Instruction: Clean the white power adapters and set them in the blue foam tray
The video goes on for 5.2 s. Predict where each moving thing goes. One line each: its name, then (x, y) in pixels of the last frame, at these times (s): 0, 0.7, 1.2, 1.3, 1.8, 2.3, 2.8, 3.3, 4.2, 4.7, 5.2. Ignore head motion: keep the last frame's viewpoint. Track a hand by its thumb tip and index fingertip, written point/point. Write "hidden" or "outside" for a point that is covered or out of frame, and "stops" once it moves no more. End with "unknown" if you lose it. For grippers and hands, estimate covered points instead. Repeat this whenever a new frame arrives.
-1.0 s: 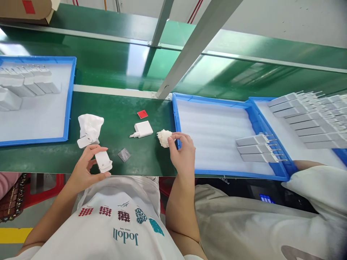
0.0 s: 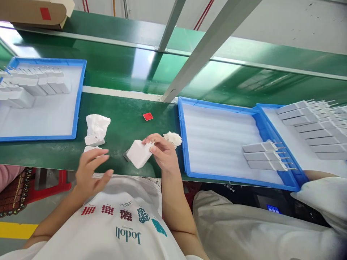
white power adapter: (139, 153) (131, 153) (132, 157) (133, 157) (134, 161) (128, 161) (135, 158) (131, 158) (130, 165) (121, 165) (118, 165)
left hand: (110, 166)/(108, 155) (137, 160)/(126, 154) (138, 163)/(126, 156) (138, 163)/(126, 155) (135, 163)/(130, 157) (129, 167)/(127, 148) (129, 158)/(135, 142) (122, 162)/(130, 142) (125, 162)/(133, 147) (124, 171)/(120, 154) (100, 170)/(85, 158)
right hand: (149, 147)/(147, 146) (142, 155)/(140, 153) (142, 156)/(142, 159) (142, 156)/(144, 157) (169, 152)/(163, 153) (174, 137)/(178, 136) (139, 160)/(138, 156) (134, 160)/(136, 163) (178, 140)/(176, 143) (172, 141)/(176, 138) (123, 168)/(119, 160)

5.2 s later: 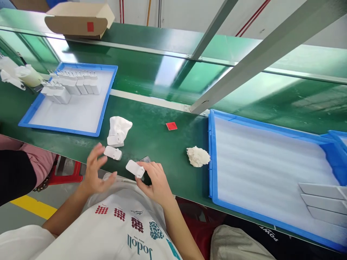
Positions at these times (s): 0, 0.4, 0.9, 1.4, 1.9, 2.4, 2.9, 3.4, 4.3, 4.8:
white power adapter: (113, 153) (115, 145) (72, 98) (79, 97) (79, 97) (79, 97) (79, 97) (79, 97) hidden hidden
white power adapter: (135, 169) (134, 170) (134, 170) (155, 160) (132, 157) (135, 156) stops
white power adapter: (115, 141) (115, 136) (62, 94) (70, 94) (70, 94) (70, 94) (70, 94) (70, 94) hidden hidden
red and gray square pad: (146, 160) (146, 160) (146, 160) (146, 160) (146, 160) (160, 164) (152, 179) (150, 180) (149, 177) (147, 175)
left hand: (116, 170)/(106, 155) (122, 152)/(117, 125) (81, 98)/(66, 80) (107, 129)/(103, 111) (131, 164)/(130, 152) (135, 163)/(133, 151) (147, 177)/(146, 173) (144, 182)/(151, 175) (147, 182)/(150, 172) (146, 177)/(145, 175)
right hand: (139, 174)/(136, 164) (139, 175)/(136, 166) (138, 175)/(135, 166) (152, 165)/(155, 163) (144, 163)/(149, 155) (153, 165)/(156, 163) (152, 177)/(150, 172) (154, 181)/(152, 178) (151, 184)/(152, 166) (149, 180)/(147, 169)

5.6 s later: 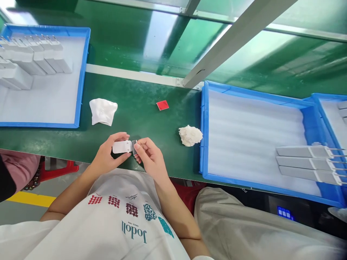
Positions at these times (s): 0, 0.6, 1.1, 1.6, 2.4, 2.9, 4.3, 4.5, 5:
red and gray square pad: (134, 147) (133, 142) (136, 135) (132, 139) (134, 137) (134, 146) (140, 141) (133, 144) (133, 146)
left hand: (129, 152)/(127, 134) (129, 151)/(131, 142) (129, 151)/(130, 141) (129, 150)/(130, 142) (131, 154)/(131, 143) stops
right hand: (135, 144)/(136, 150) (133, 142)/(134, 147) (138, 133)/(140, 140) (132, 141)/(135, 147) (133, 138)/(136, 146) (133, 144)/(136, 151) (139, 138)/(141, 144) (134, 145)/(136, 151) (134, 144)/(137, 151)

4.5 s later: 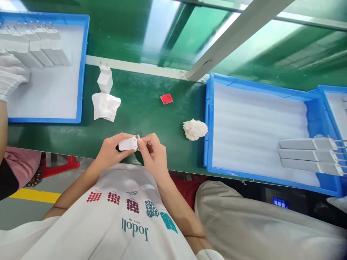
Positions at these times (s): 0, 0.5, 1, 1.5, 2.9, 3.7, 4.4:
white power adapter: (127, 144) (128, 145) (127, 145) (124, 145) (24, 77) (5, 72) (5, 72)
red and gray square pad: (138, 139) (138, 141) (155, 129) (151, 133) (146, 133) (151, 131) (152, 132)
white power adapter: (105, 79) (105, 79) (105, 79) (105, 79) (105, 79) (105, 82) (130, 137)
left hand: (135, 149)/(135, 140) (134, 149)/(134, 140) (134, 150)/(135, 139) (132, 149)/(131, 138) (38, 78)/(24, 75) (110, 88)/(107, 76) (132, 141)/(133, 128)
right hand: (139, 140)/(141, 147) (139, 139)/(142, 146) (152, 129)/(156, 129) (150, 133)/(150, 132) (143, 136)/(147, 129) (148, 132)/(152, 125) (148, 133)/(153, 125)

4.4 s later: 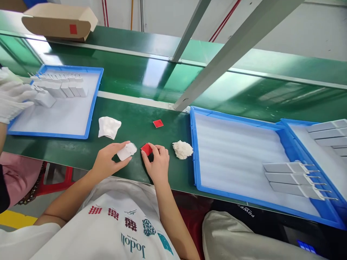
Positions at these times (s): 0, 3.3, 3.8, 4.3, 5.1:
left hand: (129, 155)/(130, 144) (134, 132)/(139, 131) unknown

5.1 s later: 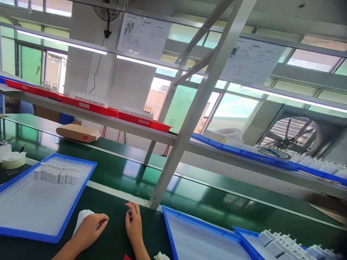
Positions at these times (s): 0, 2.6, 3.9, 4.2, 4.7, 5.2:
white power adapter: hidden outside (102, 230) (105, 234) (99, 240) (98, 241)
white power adapter: hidden outside (127, 224) (129, 221) stops
white power adapter: hidden outside (120, 211) stops
left hand: (108, 220)/(112, 225) (106, 221)/(106, 225) (102, 241)/(109, 222) (107, 237)/(102, 231) (104, 243)/(98, 239) (104, 245)/(100, 234)
right hand: (130, 212)/(125, 205) outside (123, 216)/(124, 203) (116, 222)/(113, 219) (109, 234)/(107, 232) (108, 236)/(106, 237)

